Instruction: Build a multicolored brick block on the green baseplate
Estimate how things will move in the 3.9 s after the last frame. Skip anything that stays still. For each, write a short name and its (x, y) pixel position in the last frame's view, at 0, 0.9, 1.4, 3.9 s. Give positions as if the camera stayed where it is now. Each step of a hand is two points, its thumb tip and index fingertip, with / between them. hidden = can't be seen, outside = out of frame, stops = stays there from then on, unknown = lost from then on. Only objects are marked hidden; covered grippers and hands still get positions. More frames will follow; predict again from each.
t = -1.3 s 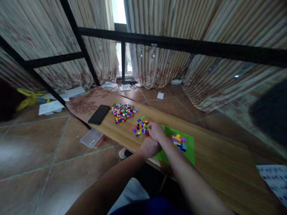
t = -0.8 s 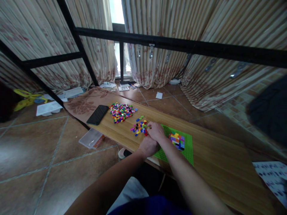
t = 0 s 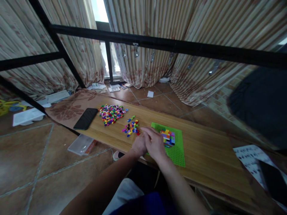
small lime-green brick: (149, 128) (169, 130) (169, 130) hidden
right hand: (146, 133)/(139, 129) (171, 132)/(169, 126) (171, 132)/(167, 126) (140, 130)/(139, 131)

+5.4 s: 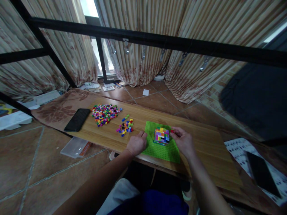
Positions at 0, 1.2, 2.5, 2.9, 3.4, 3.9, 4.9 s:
left hand: (145, 139)/(146, 139) (145, 139)/(146, 139) (144, 137)/(145, 137) (144, 137)/(145, 137) (159, 147)/(153, 127) (162, 147)/(160, 123) (163, 146)/(158, 122)
right hand: (171, 132)/(170, 129) (167, 130)/(164, 130) (193, 149)/(191, 145) stops

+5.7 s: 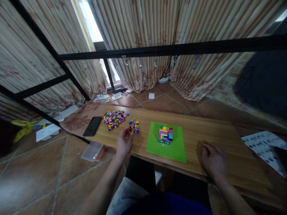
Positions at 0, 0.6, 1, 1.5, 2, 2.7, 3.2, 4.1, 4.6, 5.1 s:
small dark blue brick: hidden hidden (150, 132) (157, 128) (162, 128) (162, 128) (161, 128) (162, 128) (161, 128) hidden
left hand: (132, 135)/(130, 129) (133, 138)/(133, 137) (153, 134)/(151, 132) (158, 129)/(158, 127) (161, 129)/(165, 128) (160, 129)/(164, 130) (163, 127)/(162, 128) (164, 128)/(163, 126) (164, 128)/(163, 127) (146, 132)/(145, 131)

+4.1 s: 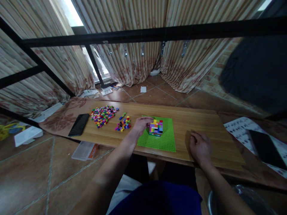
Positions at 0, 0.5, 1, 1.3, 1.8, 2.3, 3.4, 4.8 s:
left hand: (154, 121)/(153, 120) (154, 121)/(153, 120) (136, 127)/(135, 126) (118, 123)/(118, 122) (121, 120)/(122, 120) (116, 123)/(117, 123) (120, 130)/(120, 126) (120, 130)/(121, 126)

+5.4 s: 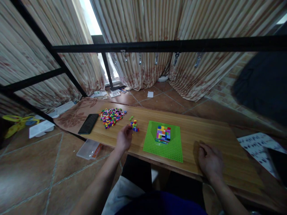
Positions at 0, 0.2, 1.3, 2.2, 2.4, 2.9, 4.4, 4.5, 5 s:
small blue brick: (131, 129) (141, 131) (160, 128) stops
left hand: (133, 131)/(134, 129) (142, 132)/(141, 131) (159, 129)/(161, 129) (159, 129)/(161, 130) (159, 129)/(162, 130) (160, 128)/(160, 127) (127, 140)/(128, 137) (129, 139)/(129, 135) (132, 137)/(133, 135)

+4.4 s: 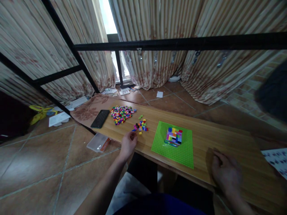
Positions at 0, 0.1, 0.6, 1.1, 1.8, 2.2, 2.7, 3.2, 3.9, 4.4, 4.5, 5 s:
small yellow brick: (140, 133) (140, 133) (140, 134) (151, 134) (169, 130) (169, 130) (169, 130) (170, 130) stops
left hand: (136, 137)/(137, 135) (137, 137)/(138, 133) (140, 135)/(142, 133) (151, 134)/(152, 135) (168, 130)/(169, 132) (168, 129)/(168, 133) (170, 130)/(169, 131) (169, 130)/(169, 131) (168, 130)/(168, 132) (142, 133)/(144, 133) (139, 133)/(141, 133) (141, 131)/(141, 128)

